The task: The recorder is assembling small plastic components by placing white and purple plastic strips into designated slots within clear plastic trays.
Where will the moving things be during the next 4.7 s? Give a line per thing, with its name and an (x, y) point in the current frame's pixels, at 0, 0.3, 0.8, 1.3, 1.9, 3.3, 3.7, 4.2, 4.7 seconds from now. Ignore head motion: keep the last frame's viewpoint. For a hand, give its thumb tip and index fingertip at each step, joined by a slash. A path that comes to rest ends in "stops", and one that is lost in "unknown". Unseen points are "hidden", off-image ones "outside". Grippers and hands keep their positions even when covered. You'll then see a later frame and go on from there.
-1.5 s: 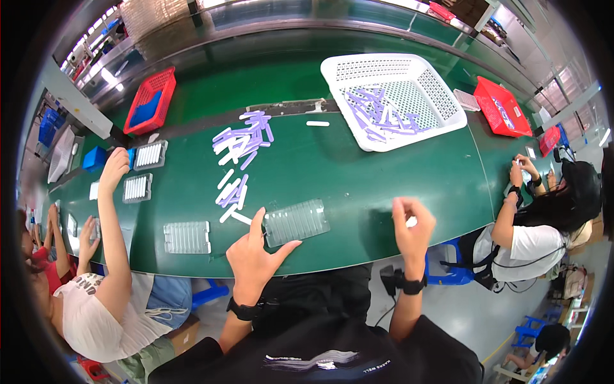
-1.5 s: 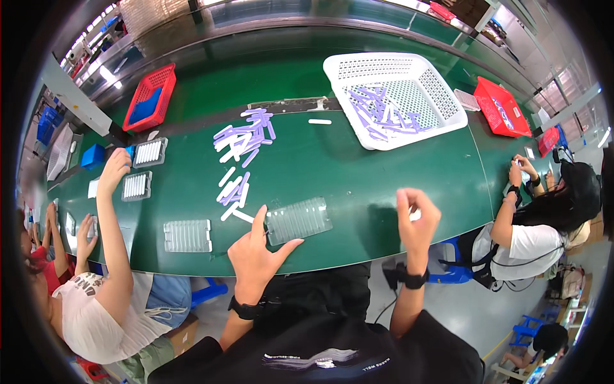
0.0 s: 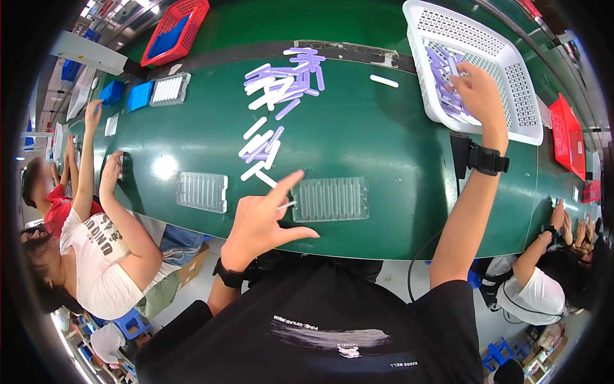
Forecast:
clear plastic slotted tray: (330, 199) (342, 187) (339, 131) (337, 121) (329, 123) stops
clear plastic slotted tray: (201, 191) (201, 191) (201, 191) (201, 191) (206, 194) (339, 170) stops
white and purple plastic strip: (287, 204) (306, 196) (293, 136) (281, 133) hidden (311, 175) (309, 99) (290, 105) (302, 96)
white and purple plastic strip: (453, 67) hidden hidden hidden hidden (428, 85) (409, 85) (397, 103) (392, 107)
left hand: (316, 229)/(299, 177) (326, 215)/(315, 167) (321, 157)/(309, 108) (311, 147)/(298, 105) (208, 208)/(177, 178) (340, 182)/(321, 132) (307, 101)/(311, 98) (296, 104)/(294, 108) (291, 95)/(309, 95)
right hand: (450, 76)/(454, 71) (450, 78)/(451, 74) (442, 78)/(442, 73) (431, 77)/(430, 72) (447, 80)/(448, 75) (437, 75)/(426, 69) (419, 83)/(417, 117) (407, 87)/(399, 129) (394, 94)/(390, 132)

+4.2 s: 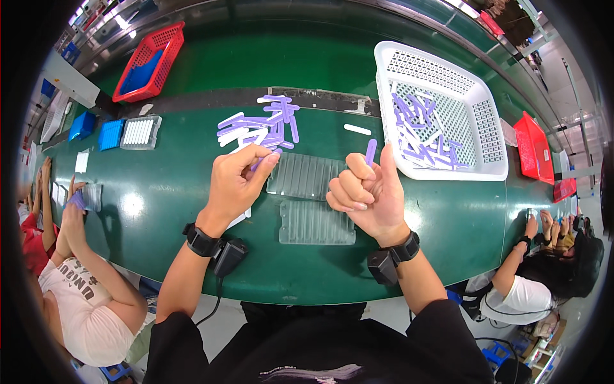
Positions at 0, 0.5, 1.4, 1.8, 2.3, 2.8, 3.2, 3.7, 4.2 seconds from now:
white and purple plastic strip: (266, 158) (274, 151) (273, 160) (269, 156) (286, 170) (293, 162) (290, 161) (291, 172) (286, 177)
white and purple plastic strip: (370, 153) (357, 157) (340, 176) (328, 182) (316, 176) (305, 168) (306, 175) (306, 177) (301, 179)
left hand: (273, 158)/(270, 161) (269, 151)/(285, 148) (278, 160)/(275, 160) (275, 158)/(271, 154) (293, 180)/(287, 167) (287, 163)/(273, 173) (278, 184)/(289, 163) (290, 202)/(290, 183) (249, 153)/(239, 142)
right hand: (382, 140)/(375, 182) (369, 147)/(366, 184) (338, 179)/(337, 169) (334, 189)/(344, 184) (314, 178)/(317, 168) (313, 189)/(314, 165) (320, 209)/(312, 179) (319, 212)/(311, 195) (361, 150)/(355, 129)

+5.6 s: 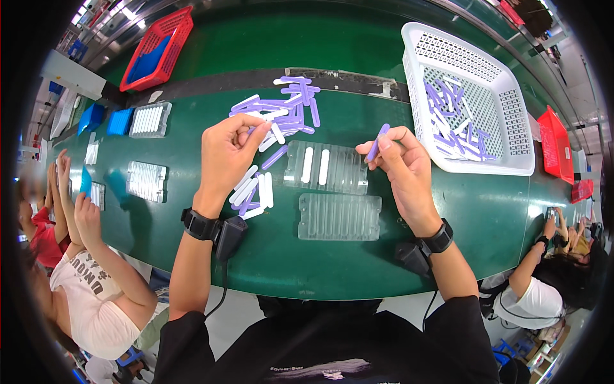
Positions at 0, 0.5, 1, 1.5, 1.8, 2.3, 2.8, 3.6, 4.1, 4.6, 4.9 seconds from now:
white and purple plastic strip: (378, 142) (370, 149) (370, 146) (368, 146) (369, 160) (380, 151) (339, 157) (333, 168) stops
white and purple plastic strip: (253, 130) (266, 122) (263, 125) (291, 103) (267, 104) (274, 107) (288, 127) (317, 166) stops
white and purple plastic strip: (315, 112) (315, 112) (315, 112) (315, 112) (315, 112) (315, 112) (315, 112) (315, 112) (317, 108) (325, 120) (325, 110)
left hand: (264, 126)/(262, 129) (267, 125)/(272, 130) (259, 124)/(266, 131) (288, 111)/(285, 109) (274, 105)/(271, 109) (280, 109)/(276, 111) (318, 166)/(306, 157) (270, 119)/(275, 113) (266, 122)/(265, 115) (261, 125)/(256, 124) (262, 122)/(255, 122)
right hand: (383, 139)/(376, 143) (374, 148)/(372, 132) (382, 139)/(375, 137) (378, 141)/(376, 142) (370, 146)/(368, 146) (386, 137)/(380, 140) (345, 174)/(342, 165) (330, 121)/(334, 122) (325, 119)/(333, 114) (346, 122)/(351, 122) (340, 116)/(346, 114)

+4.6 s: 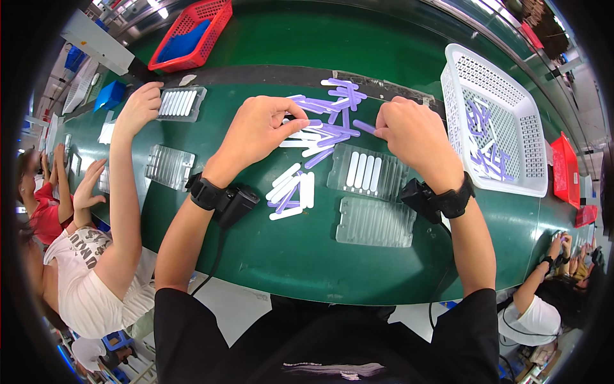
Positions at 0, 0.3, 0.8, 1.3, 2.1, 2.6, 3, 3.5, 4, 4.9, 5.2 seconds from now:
white and purple plastic strip: (366, 127) (367, 116) (376, 125) (399, 162) (383, 166) (385, 172) (380, 176) (357, 179) stops
white and purple plastic strip: (309, 123) (308, 119) (305, 125) (344, 159) (343, 164) (342, 165) (341, 166) (317, 174) stops
white and purple plastic strip: hidden hidden hidden hidden hidden hidden hidden hidden (351, 136) (385, 121) (384, 124)
left hand: (302, 123)/(296, 122) (303, 121)/(295, 120) (310, 131)/(301, 132) (339, 175)/(339, 162) (334, 195)/(337, 172) (333, 199)/(334, 173) (330, 200)/(330, 176) (317, 151)/(312, 138) (317, 133)/(306, 130) (323, 133)/(316, 134) (322, 132)/(316, 133)
right hand: (384, 131)/(388, 132) (380, 125)/(385, 123) (391, 131)/(394, 128) (409, 170)/(410, 161) (385, 192)/(391, 175) (382, 219)/(392, 182) (382, 221)/(391, 186) (383, 164)/(397, 163) (365, 138)/(370, 133) (395, 126)/(378, 126) (394, 128)/(379, 128)

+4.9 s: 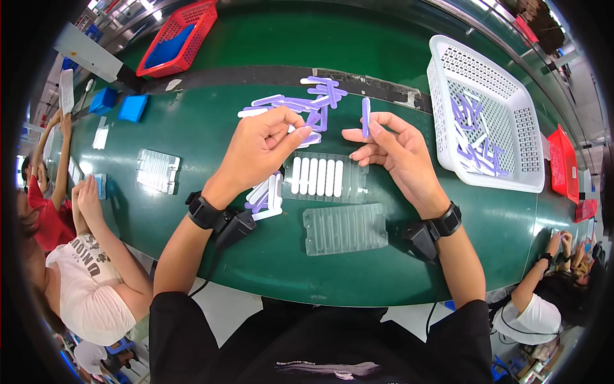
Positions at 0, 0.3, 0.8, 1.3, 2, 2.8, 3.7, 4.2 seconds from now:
clear plastic slotted tray: (325, 178) (325, 178) (325, 178) (325, 178) (325, 178) (326, 176) (162, 120) (165, 117)
clear plastic slotted tray: hidden hidden hidden hidden hidden (121, 172) (126, 184) (159, 219)
white and purple plastic strip: (304, 176) (304, 176) (304, 176) (304, 176) (304, 176) (305, 174) (154, 122) (155, 116)
white and purple plastic strip: (321, 178) (321, 178) (321, 178) (321, 178) (321, 178) (324, 176) (161, 121) (163, 116)
white and purple plastic strip: (330, 178) (330, 178) (330, 178) (330, 178) (330, 178) (333, 177) (166, 120) (166, 117)
white and purple plastic strip: (313, 177) (313, 177) (313, 177) (313, 177) (313, 177) (314, 176) (158, 121) (159, 117)
white and purple plastic strip: (338, 179) (338, 179) (338, 179) (338, 179) (338, 179) (341, 177) (171, 119) (170, 116)
white and purple plastic strip: (296, 175) (296, 175) (296, 175) (296, 175) (296, 175) (295, 173) (150, 122) (152, 116)
white and purple plastic strip: (366, 117) (365, 120) (366, 155) (356, 169) (352, 189) (358, 181) (179, 117) (177, 115)
white and purple plastic strip: (299, 129) (300, 126) (303, 124) (344, 157) (343, 187) (349, 179) (175, 117) (173, 116)
left hand: (302, 131)/(296, 133) (302, 131)/(296, 132) (300, 130)/(296, 134) (349, 158)/(344, 154) (325, 212)/(334, 183) (289, 202)/(298, 145) (174, 187)/(143, 185) (221, 233)/(174, 223)
right hand: (375, 122)/(359, 122) (374, 124)/(360, 125) (369, 141)/(365, 143) (362, 181)/(361, 167) (367, 223)/(356, 199) (356, 204)/(351, 157) (179, 137)/(173, 92) (324, 245)/(305, 198)

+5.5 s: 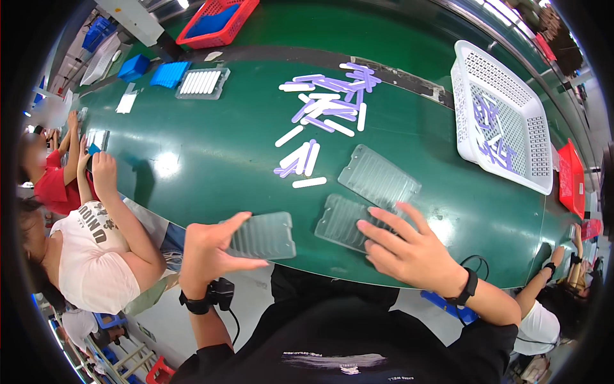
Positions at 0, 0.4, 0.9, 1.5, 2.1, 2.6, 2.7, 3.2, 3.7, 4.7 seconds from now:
clear plastic slotted tray: (379, 179) (380, 162) (376, 164) (371, 161) stops
clear plastic slotted tray: (353, 225) (373, 204) stops
clear plastic slotted tray: (259, 236) (345, 253) (361, 250) stops
white and purple plastic strip: hidden hidden hidden hidden (346, 117) (388, 113) (391, 126) (386, 152) (376, 157) (378, 164)
white and purple plastic strip: hidden hidden hidden hidden (327, 118) (343, 111) (346, 118) (347, 142) (360, 157) (363, 162)
left hand: (257, 258)/(240, 213) (337, 278)/(342, 231) (361, 277)/(373, 242) (346, 157)/(328, 151) (326, 124)/(320, 119) (334, 108)/(332, 114) (336, 109)/(339, 112) (352, 127)/(349, 133) (357, 161)/(366, 145) (323, 120)/(317, 115)
right hand: (373, 255)/(378, 253) (392, 235)/(385, 181) (390, 238)/(381, 187) (370, 110)/(370, 100) (358, 116)/(364, 115) (397, 120)/(396, 129) (405, 127)/(404, 135) (393, 163)/(398, 156) (380, 194)/(385, 173) (368, 124)/(375, 119)

